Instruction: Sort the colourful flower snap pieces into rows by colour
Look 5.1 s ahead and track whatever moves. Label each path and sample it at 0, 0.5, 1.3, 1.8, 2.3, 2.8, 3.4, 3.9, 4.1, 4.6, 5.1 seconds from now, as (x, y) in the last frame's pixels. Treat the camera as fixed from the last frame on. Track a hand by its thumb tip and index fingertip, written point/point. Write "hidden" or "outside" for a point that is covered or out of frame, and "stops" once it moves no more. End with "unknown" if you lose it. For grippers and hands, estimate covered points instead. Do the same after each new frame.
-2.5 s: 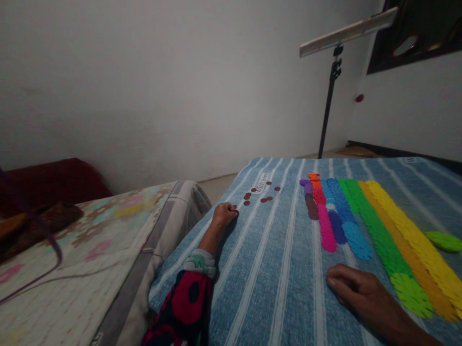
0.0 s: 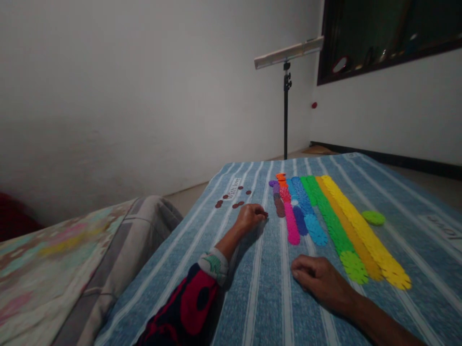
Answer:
brown flower snap piece: (266, 215) (282, 214) (281, 217) stops
brown flower snap piece: (235, 206) (235, 206) (235, 206) (235, 206) (236, 207) (236, 205) (239, 203) (242, 205) (242, 204) (247, 192) (249, 192)
left hand: (262, 217)/(265, 216) (281, 218)/(286, 218) (281, 219)/(283, 219) (239, 205)/(237, 206) (236, 209)/(236, 209) (237, 206)/(239, 206) (241, 205)/(243, 207) (242, 205)/(241, 207) (242, 206)/(241, 207) (245, 194)/(245, 194) (249, 193)/(249, 193)

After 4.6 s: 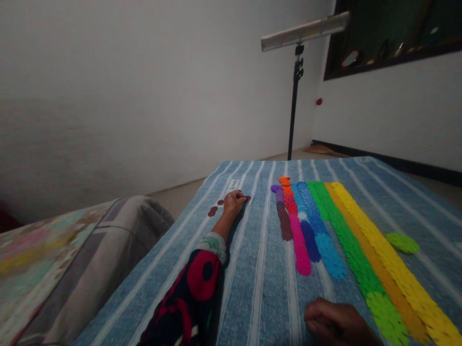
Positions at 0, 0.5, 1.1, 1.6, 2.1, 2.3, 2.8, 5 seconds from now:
brown flower snap piece: (246, 198) (249, 199) (252, 207) (289, 238) (289, 236) (288, 238) (287, 240) hidden
brown flower snap piece: hidden hidden (251, 207) (288, 236) (288, 235) (287, 236) (286, 238) hidden
brown flower snap piece: (248, 198) (249, 199) (251, 207) (287, 235) (288, 234) (287, 235) (286, 237) hidden
left hand: (244, 201)/(244, 201) (249, 199)/(248, 198) (250, 208)/(249, 208) (286, 241)/(286, 239) (286, 237)/(288, 231) (284, 237)/(288, 233) (283, 241)/(288, 238) unknown
right hand: (309, 325)/(311, 337) (312, 327)/(308, 338) (309, 316)/(311, 325) (320, 310)/(318, 309) (322, 312)/(319, 310) (322, 313)/(319, 310) (321, 316)/(318, 316) (319, 316)/(316, 322)

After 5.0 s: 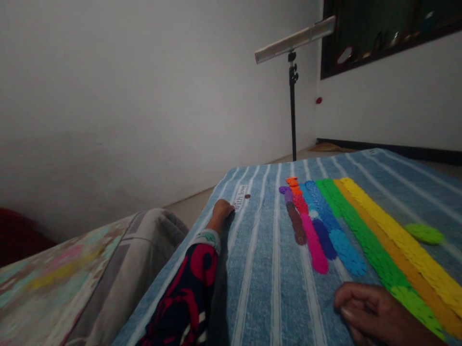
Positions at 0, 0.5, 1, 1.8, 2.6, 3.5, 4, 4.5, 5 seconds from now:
small bunch of brown flower snap pieces: hidden (241, 200) (248, 196) (297, 247) (330, 260) (334, 264) (321, 251) (307, 235) (299, 236)
brown flower snap piece: (248, 196) (248, 196) (250, 194) (307, 255) hidden hidden (337, 254) (321, 238) (309, 238)

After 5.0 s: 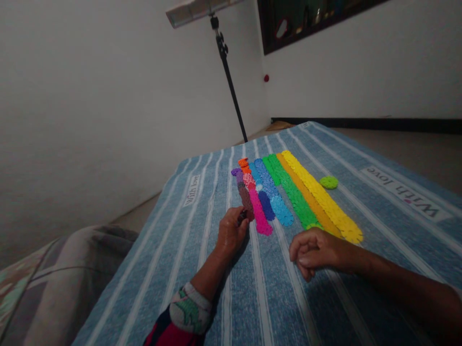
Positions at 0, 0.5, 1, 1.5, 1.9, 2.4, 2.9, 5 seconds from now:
left hand: (245, 220)/(247, 210) (246, 222)/(249, 212) (244, 223)/(247, 214) (243, 224)/(248, 216) (244, 225)/(248, 219) (245, 225)/(248, 220) (244, 226)/(248, 220) (209, 173)/(209, 174)
right hand: (299, 265)/(295, 264) (297, 266)/(294, 265) (295, 262)/(291, 261) (290, 252)/(287, 251) (288, 252)/(287, 251) stops

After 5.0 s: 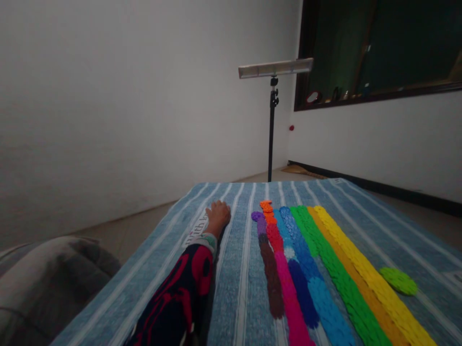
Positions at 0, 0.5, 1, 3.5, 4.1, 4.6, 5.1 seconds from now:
heap of colourful flower snap pieces: (328, 277) (328, 277) (328, 277) (315, 291) (295, 288) (291, 278) (295, 296)

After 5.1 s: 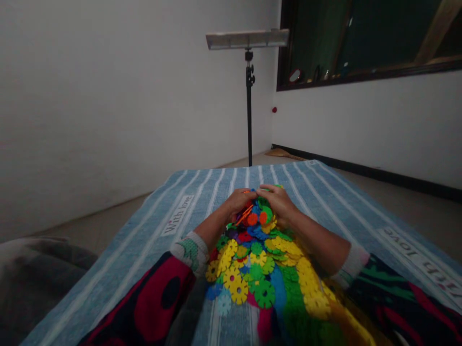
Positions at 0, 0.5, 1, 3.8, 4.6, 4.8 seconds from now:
heap of colourful flower snap pieces: (267, 264) (279, 267) (279, 250) (291, 241) (267, 259) (265, 255)
left hand: (264, 194)/(260, 198) (252, 254)/(252, 227) (258, 344)/(252, 273) unknown

